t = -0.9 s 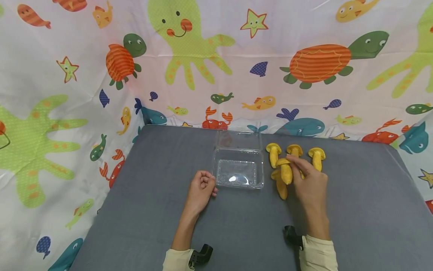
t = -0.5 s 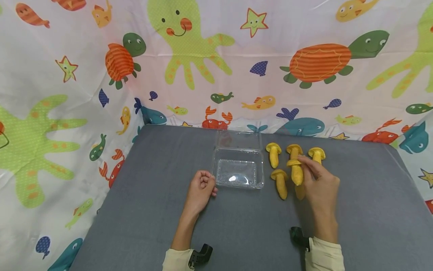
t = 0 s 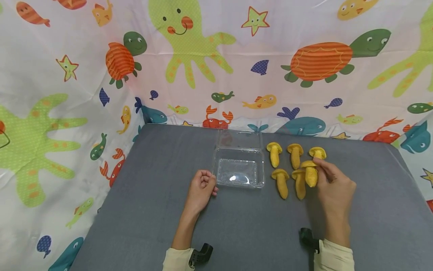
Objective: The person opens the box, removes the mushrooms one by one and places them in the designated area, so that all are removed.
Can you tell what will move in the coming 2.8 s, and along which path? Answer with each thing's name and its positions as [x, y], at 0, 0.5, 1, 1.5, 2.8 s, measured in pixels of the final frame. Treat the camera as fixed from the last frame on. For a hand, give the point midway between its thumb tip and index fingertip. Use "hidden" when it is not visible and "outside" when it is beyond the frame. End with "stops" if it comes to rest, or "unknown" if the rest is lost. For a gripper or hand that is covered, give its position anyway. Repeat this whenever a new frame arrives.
yellow mushroom: [311, 173] [318, 178] [321, 184] [321, 186] [326, 189]
right hand: [317, 161] [324, 166] [327, 171] [327, 174] [331, 176]

